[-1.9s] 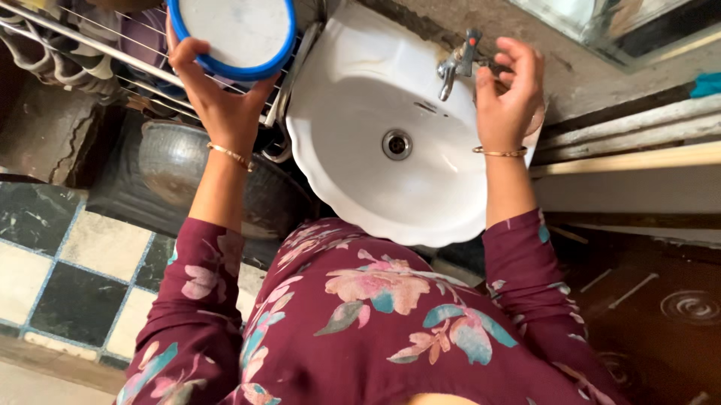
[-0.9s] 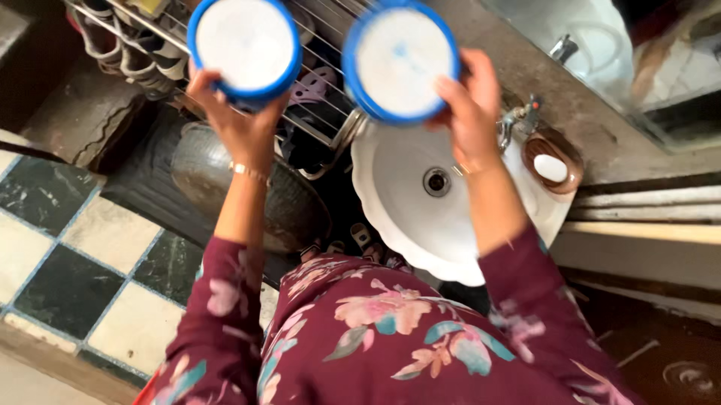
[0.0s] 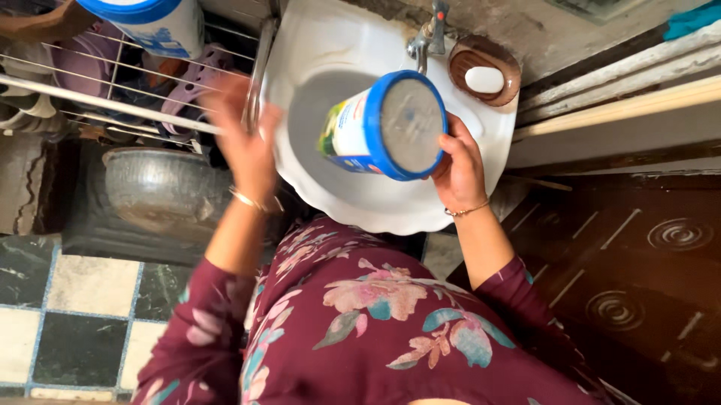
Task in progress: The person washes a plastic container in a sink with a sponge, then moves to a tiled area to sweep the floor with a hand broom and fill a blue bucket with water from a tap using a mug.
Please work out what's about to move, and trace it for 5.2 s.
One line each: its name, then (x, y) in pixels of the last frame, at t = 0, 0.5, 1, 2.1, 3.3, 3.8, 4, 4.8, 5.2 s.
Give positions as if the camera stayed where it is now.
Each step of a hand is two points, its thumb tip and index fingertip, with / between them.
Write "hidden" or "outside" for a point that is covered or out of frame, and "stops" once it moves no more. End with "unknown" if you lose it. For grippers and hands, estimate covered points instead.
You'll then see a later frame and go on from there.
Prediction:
blue-lidded ghee tub with green and yellow label: (385, 127) (382, 148) (389, 144) (400, 123) (393, 126) (399, 125) (396, 123) stops
teal scrubbing cloth: (694, 21) (694, 21) (694, 21) (694, 21) hidden (599, 72) (434, 135) (419, 113) (414, 110)
left hand: (276, 111)/(230, 78) (322, 122)/(353, 120) (359, 162)/(330, 92) (407, 159)/(375, 112) (394, 163)/(368, 129) (397, 165)/(374, 121) (400, 165)/(383, 115) (390, 164)/(390, 138) (388, 165)/(387, 143)
right hand: (444, 137)/(434, 110) (405, 226)/(440, 89) (439, 169)/(443, 87) (437, 49)/(461, 26) (657, 29)/(692, 30) (607, 109)/(615, 111) (447, 121)/(459, 109) (392, 127)/(383, 117) (390, 109)/(394, 97)

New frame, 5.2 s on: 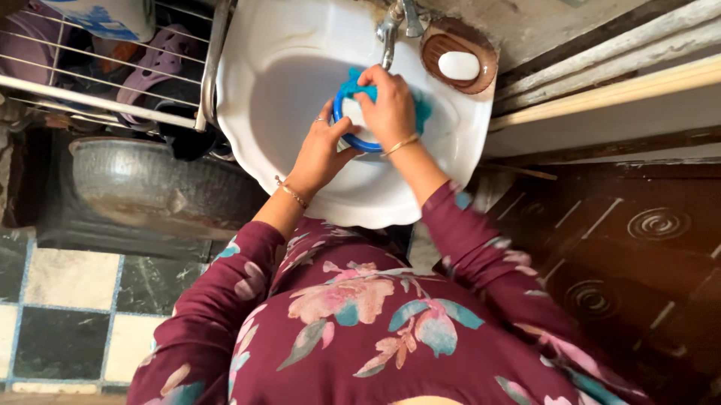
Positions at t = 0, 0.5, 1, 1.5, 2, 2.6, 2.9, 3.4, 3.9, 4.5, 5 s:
blue-lidded ghee tub with green and yellow label: (363, 117) (370, 111) (379, 106) (376, 111) (374, 122) (373, 116) (367, 122) (372, 110) stops
teal scrubbing cloth: (383, 99) (388, 110) (392, 108) (391, 108) (385, 92) (362, 110) (355, 103) (375, 124) (385, 110) (383, 91) (372, 115)
left hand: (359, 156)/(356, 133) (359, 155)/(360, 132) (363, 124)/(343, 113) (359, 124)/(345, 122) (358, 132)/(344, 127) (353, 121)/(340, 115) (349, 118)/(338, 113) (361, 93)/(339, 83) (371, 81)/(349, 85) (368, 82)/(346, 89) (369, 84)/(346, 91)
right hand: (361, 97)/(364, 85) (356, 113)/(356, 102) (363, 116)/(357, 108) (358, 113)/(357, 104) (378, 92)/(381, 84) (356, 111)/(354, 102) (356, 108)/(355, 100) (372, 130)/(370, 119) (382, 110)/(383, 102) (379, 100)/(380, 91) (378, 111)/(376, 100)

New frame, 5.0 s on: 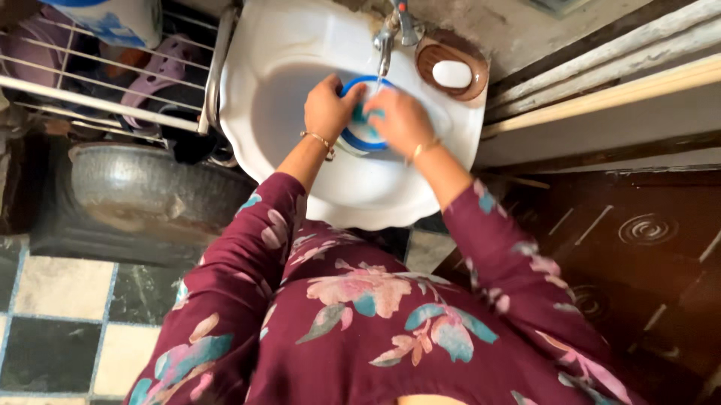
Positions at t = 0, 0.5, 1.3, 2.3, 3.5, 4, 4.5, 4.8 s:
teal scrubbing cloth: (366, 116) (375, 132) (384, 131) (368, 111) (380, 109) (377, 97) (367, 107) (378, 89)
left hand: (362, 87)/(341, 94) (362, 84)/(340, 93) (358, 82)/(339, 96) (360, 83)/(344, 98) (353, 75)/(339, 93) (353, 76)/(340, 95) (344, 73)/(343, 90) (343, 73)/(340, 89)
right hand: (371, 112)/(370, 102) (375, 122)/(373, 117) (386, 134)/(388, 128) (367, 117)/(367, 108) (379, 106)/(383, 97) (375, 95)/(380, 86) (355, 113)/(355, 103) (378, 79)/(383, 70)

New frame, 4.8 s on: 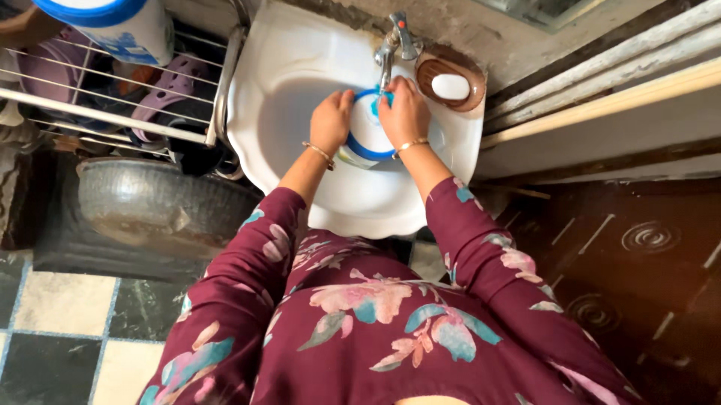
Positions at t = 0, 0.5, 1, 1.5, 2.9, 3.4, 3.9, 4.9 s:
blue-lidded ghee tub with green and yellow label: (370, 128) (367, 142) (367, 134) (377, 134) (368, 140) (373, 156) (362, 156) (353, 146)
teal scrubbing cloth: (382, 105) (367, 144) (371, 120) (397, 111) (405, 175) (410, 158) (407, 131) (348, 167)
left hand: (347, 91)/(345, 106) (365, 108)/(344, 118) (365, 107)/(348, 116) (370, 109)/(352, 114) (355, 161)/(340, 123) (364, 140)/(352, 137) (342, 132)/(342, 126) (343, 135)/(323, 119)
right hand: (381, 95)/(386, 88) (364, 149)/(357, 145) (378, 131)/(374, 122) (396, 114)/(402, 107) (416, 131)/(412, 130) (412, 110)/(400, 119) (408, 109)/(402, 115) (365, 169)/(354, 157)

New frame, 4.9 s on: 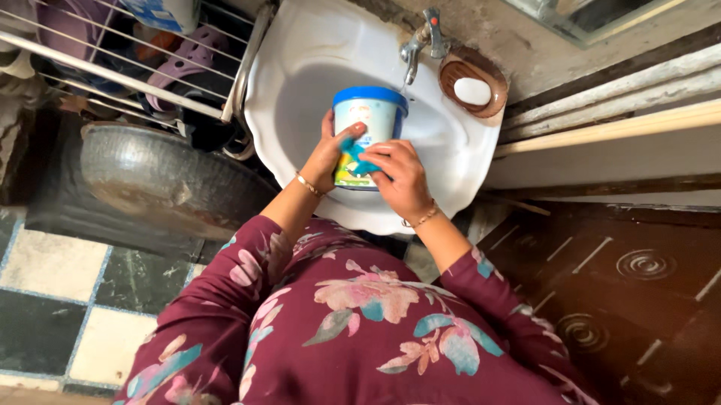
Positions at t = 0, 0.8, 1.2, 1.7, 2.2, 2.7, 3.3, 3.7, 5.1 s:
blue-lidded ghee tub with green and yellow label: (367, 137) (371, 138) (369, 135) (368, 137) (367, 141) (366, 137) (372, 108) (361, 105) outside
teal scrubbing cloth: (362, 158) (368, 166) (412, 131) (398, 125) (393, 123) (389, 122) (371, 177) (394, 160) (394, 182)
left hand: (359, 125)/(339, 107) (361, 133)/(341, 109) (351, 134)/(341, 108) (349, 136)/(341, 102) (369, 142)/(331, 91) (371, 129)/(339, 92) (385, 151)/(319, 83) (362, 147)/(325, 94) outside
right hand: (379, 161)/(369, 148) (388, 171)/(378, 159) (411, 128)/(408, 127) (413, 112)/(393, 108) (407, 114)/(389, 106) (400, 116)/(397, 101) (399, 135)/(382, 131) (407, 147)/(402, 141) (391, 181)/(390, 176)

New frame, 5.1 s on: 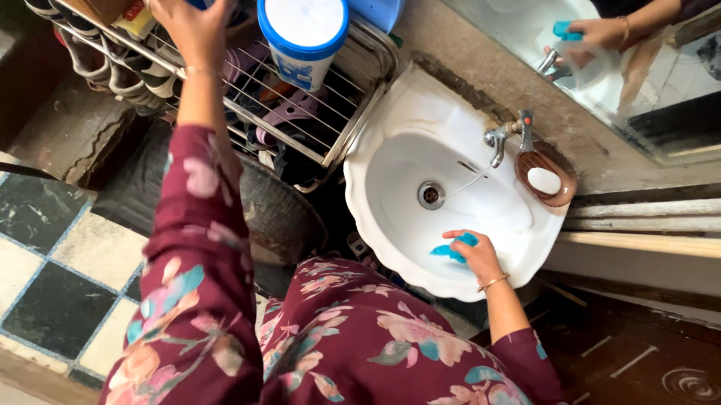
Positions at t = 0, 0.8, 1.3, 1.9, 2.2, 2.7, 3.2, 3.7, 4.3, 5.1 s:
blue-lidded white tub with blue print: (303, 36) (369, 81) (459, 192) (453, 190) (454, 190) (459, 193) (455, 188) (454, 192) stops
teal scrubbing cloth: (456, 247) (464, 211) (484, 209) (478, 190) (470, 185) (479, 183) (480, 202) (478, 219) (483, 186) (475, 210)
left hand: outside (386, 138)/(334, 88) (452, 228)/(452, 177) (449, 220)/(461, 167) (444, 222)/(463, 169) (444, 222)/(461, 165) (445, 224)/(463, 165) (445, 225)/(467, 168) stops
right hand: (454, 246)/(453, 242) (486, 188)/(483, 199) (475, 205)/(488, 190) (476, 201)/(479, 189) (468, 189)/(473, 177) (475, 183)/(481, 178) (476, 204)/(481, 196) (474, 211)/(477, 200) (478, 187)/(481, 178) (473, 202)/(475, 193)

